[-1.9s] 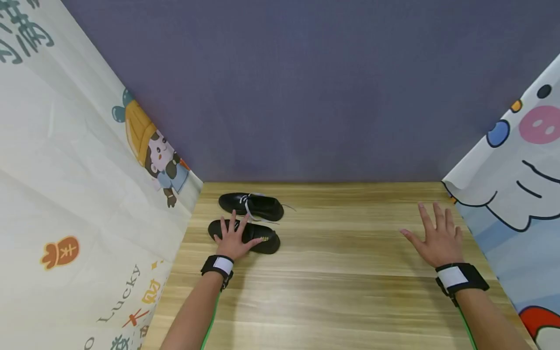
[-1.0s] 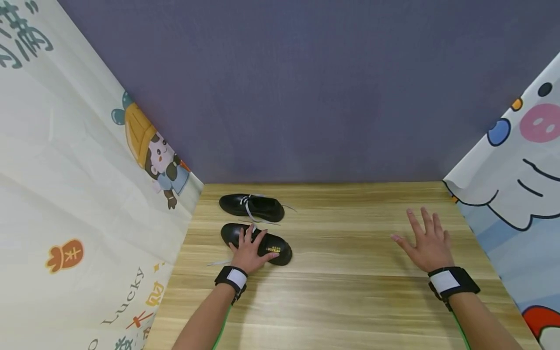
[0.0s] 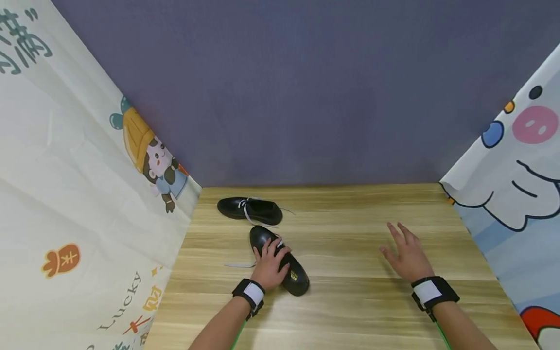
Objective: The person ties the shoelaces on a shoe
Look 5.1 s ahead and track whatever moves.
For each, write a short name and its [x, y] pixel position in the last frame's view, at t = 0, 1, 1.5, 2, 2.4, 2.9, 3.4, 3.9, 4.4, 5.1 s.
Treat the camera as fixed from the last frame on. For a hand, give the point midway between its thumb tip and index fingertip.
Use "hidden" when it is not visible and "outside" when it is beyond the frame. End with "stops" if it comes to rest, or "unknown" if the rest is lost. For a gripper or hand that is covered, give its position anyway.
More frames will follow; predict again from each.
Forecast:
black leather shoe: [280, 261] [308, 277] [322, 285] stops
white shoelace: [279, 245] [313, 259] [329, 267] [319, 271] [316, 272] [317, 269] stops
left hand: [292, 258] [319, 275] [334, 275] [315, 273] [318, 272] [314, 271] [315, 274] [316, 269] [296, 258] [309, 250]
right hand: [390, 237] [356, 256] [337, 262] [330, 271] [322, 278] [327, 274] [340, 271] [337, 260] [351, 263] [341, 251]

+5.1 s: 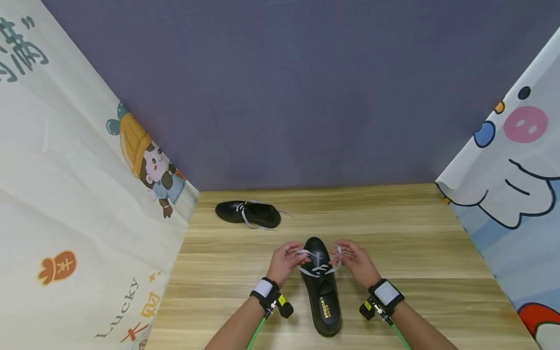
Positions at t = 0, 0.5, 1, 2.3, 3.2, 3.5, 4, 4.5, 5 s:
white shoelace: [320, 270] [319, 270] [320, 270] [320, 259] [320, 263] [321, 265] [319, 265] [319, 264] [320, 272]
left hand: [307, 252] [303, 248] [301, 242] [320, 250] [322, 256] [323, 256] [323, 258] [301, 262] [281, 275]
right hand: [339, 252] [339, 250] [337, 252] [324, 250] [323, 263] [323, 262] [325, 258] [352, 253] [379, 260]

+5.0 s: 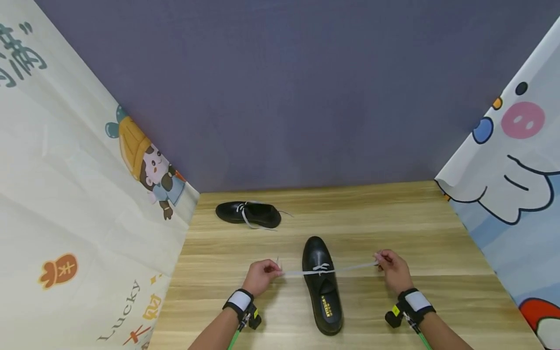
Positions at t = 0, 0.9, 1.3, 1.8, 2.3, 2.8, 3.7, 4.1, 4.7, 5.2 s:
left hand: [282, 275] [284, 285] [296, 276] [317, 281] [312, 277] [312, 260] [318, 258] stops
right hand: [380, 258] [379, 267] [360, 261] [333, 280] [336, 282] [338, 267] [329, 257] [328, 256] [327, 258] [323, 260]

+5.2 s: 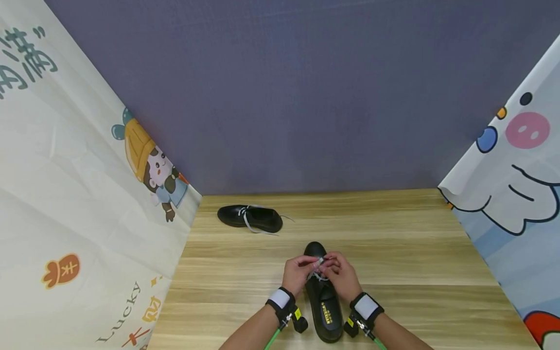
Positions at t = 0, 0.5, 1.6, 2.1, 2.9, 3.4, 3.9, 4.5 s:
left hand: [322, 263] [322, 265] [323, 267] [321, 269] [312, 274] [308, 276] [315, 281] [316, 278]
right hand: [325, 266] [324, 270] [322, 275] [326, 274] [333, 281] [335, 281] [331, 282] [344, 275]

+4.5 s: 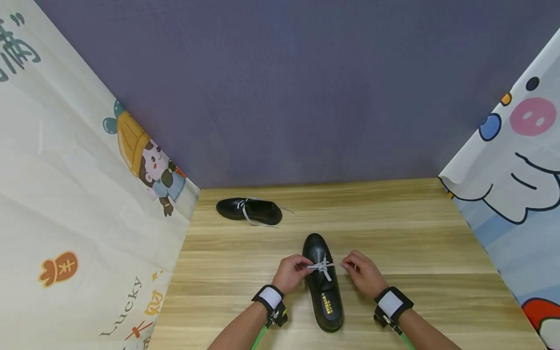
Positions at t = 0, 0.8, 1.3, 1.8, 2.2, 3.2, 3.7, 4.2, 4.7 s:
right hand: [344, 267] [328, 277] [335, 276] [344, 278] [342, 277] [324, 267] [328, 267] [328, 264] [328, 255]

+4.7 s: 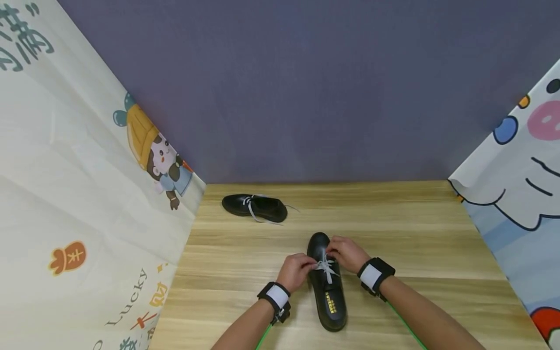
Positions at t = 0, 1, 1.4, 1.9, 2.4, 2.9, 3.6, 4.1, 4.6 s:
white shoelace: [325, 264] [325, 266] [325, 267] [325, 271] [326, 271] [326, 270] [318, 274] [317, 274] [324, 273]
left hand: [321, 267] [321, 266] [320, 269] [313, 273] [311, 274] [319, 280] stops
right hand: [331, 254] [335, 276] [340, 277] [346, 279] [349, 280] [341, 267] [321, 272] [321, 268] [320, 260]

